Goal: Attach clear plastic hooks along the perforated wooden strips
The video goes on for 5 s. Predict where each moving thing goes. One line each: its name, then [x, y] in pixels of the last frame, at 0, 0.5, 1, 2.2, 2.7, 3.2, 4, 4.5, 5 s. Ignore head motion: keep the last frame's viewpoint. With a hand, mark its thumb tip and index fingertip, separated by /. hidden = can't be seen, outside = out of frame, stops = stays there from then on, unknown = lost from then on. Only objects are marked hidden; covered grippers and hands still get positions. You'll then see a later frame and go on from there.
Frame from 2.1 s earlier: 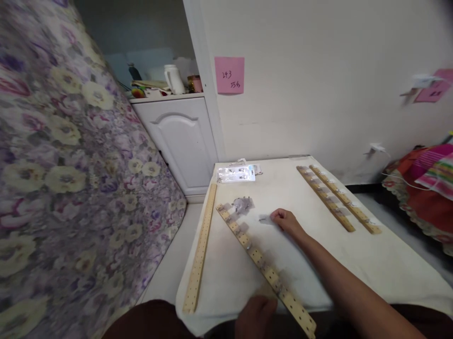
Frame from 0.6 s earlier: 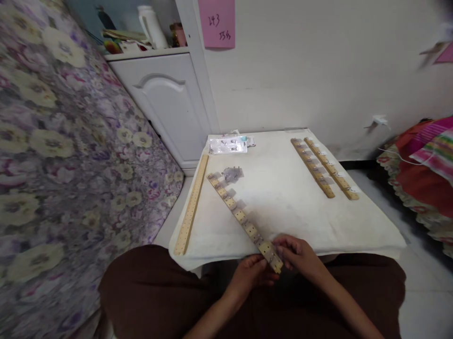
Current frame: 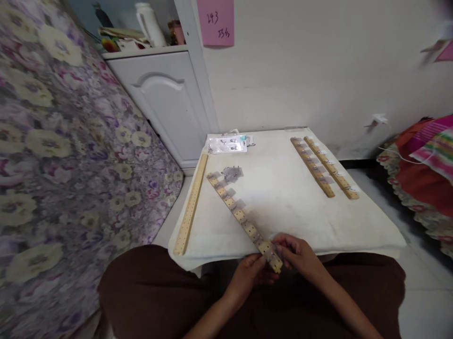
left hand: [268, 256]/[273, 263] [269, 255]/[273, 261] [269, 255]/[274, 262] [268, 256]/[273, 263] [269, 256]/[273, 261] [270, 254]/[273, 261] [269, 255]/[271, 260] [262, 261]/[267, 264] [259, 265]/[262, 265]
right hand: [276, 248]/[273, 245] [276, 248]/[273, 247] [276, 247]/[274, 247] [275, 246]/[273, 246] [276, 247]/[274, 247] [275, 248]/[274, 247] [286, 247]/[283, 245] [281, 266]/[279, 266] [277, 265]/[274, 263]

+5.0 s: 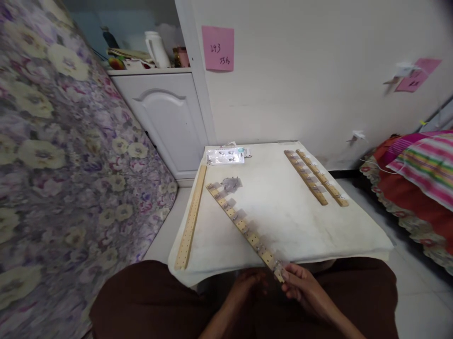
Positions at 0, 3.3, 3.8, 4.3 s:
perforated wooden strip with hooks: [241, 226] [289, 174] [289, 175] [287, 180]
clear plastic hook: [278, 269] [303, 200] [304, 202] [304, 206]
right hand: [283, 274]/[279, 272] [312, 208]/[314, 206] [310, 213]/[314, 208] [300, 225]/[302, 220]

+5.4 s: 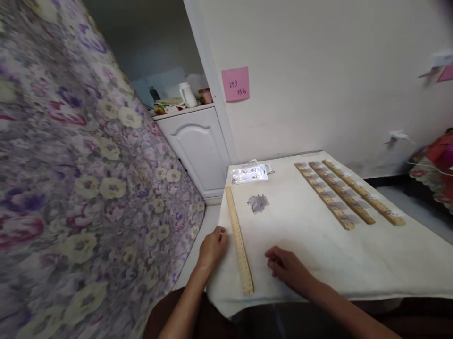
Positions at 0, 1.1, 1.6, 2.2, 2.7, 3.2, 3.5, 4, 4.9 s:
perforated wooden strip: [238, 234] [271, 250] [268, 246] [266, 239] [261, 235] stops
clear plastic hook: hidden hidden hidden hidden hidden [259, 201] [258, 199] [246, 216] [249, 220]
left hand: [224, 236]/[226, 234] [228, 231]/[228, 225] [233, 223]/[233, 218] [236, 222]/[234, 216] [237, 224]/[234, 214] [238, 223]/[236, 215] [236, 220]/[234, 213] [249, 220]/[250, 216] [248, 222]/[249, 219]
right hand: [271, 264]/[267, 260] [311, 291]/[295, 269] unknown

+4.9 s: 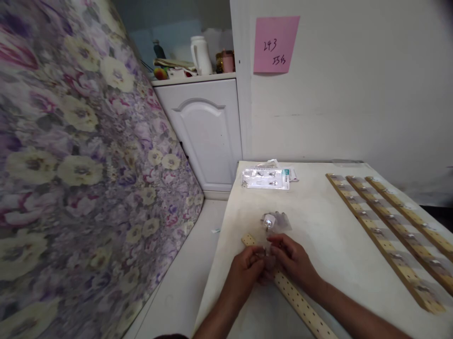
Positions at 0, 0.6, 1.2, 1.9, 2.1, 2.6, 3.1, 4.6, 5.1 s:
perforated wooden strip: [286, 287] [286, 287] [286, 287] [282, 285] [280, 283] [277, 279] stops
clear plastic hook: [268, 256] [265, 254] [263, 253] [251, 242] stops
left hand: [267, 262]/[268, 253] [264, 266]/[269, 248] [259, 254]/[259, 244] [247, 253]/[246, 241] [247, 254]/[245, 242] [248, 250]/[243, 239] [248, 248]/[244, 240] [245, 252]/[251, 244] [245, 251]/[250, 244]
right hand: [273, 247]/[270, 243] [269, 255]/[269, 250] [272, 251]/[269, 244] [260, 237]/[257, 232] [260, 237]/[256, 232] [262, 241]/[258, 234] [262, 240]/[257, 236] [261, 239]/[257, 236] [262, 242]/[254, 238]

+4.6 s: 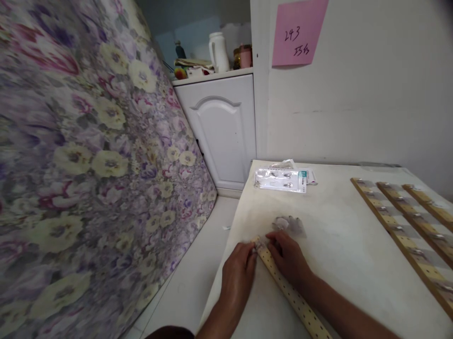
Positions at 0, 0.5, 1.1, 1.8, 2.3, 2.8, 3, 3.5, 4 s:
right hand: [272, 244]/[267, 239] [273, 246]/[264, 242] [271, 250]/[261, 247] [274, 255]/[276, 253] [280, 258]/[268, 242] [279, 259]/[262, 242] stops

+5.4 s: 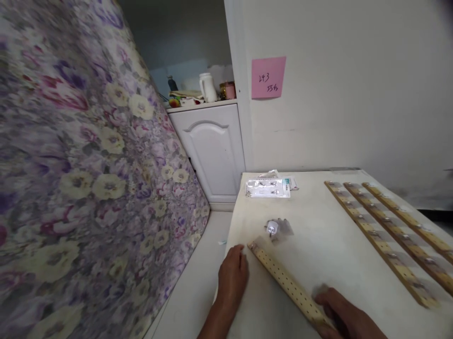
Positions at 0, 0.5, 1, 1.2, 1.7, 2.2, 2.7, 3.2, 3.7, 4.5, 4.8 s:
perforated wooden strip: hidden [290, 289] [281, 275] [278, 272] stops
clear plastic hook: hidden [256, 247] [254, 233] stops
clear plastic hook: hidden hidden hidden hidden hidden hidden hidden [272, 223] [277, 225] [261, 241] [261, 243]
left hand: [242, 257]/[246, 249] [242, 258]/[248, 254] [241, 259]/[246, 254] [241, 258]/[247, 255] [248, 253]/[249, 258] [252, 254]/[253, 258] [251, 253]/[254, 256] [251, 253]/[254, 256] [252, 253]/[254, 255] [249, 255]/[251, 260] [253, 255]/[256, 255]

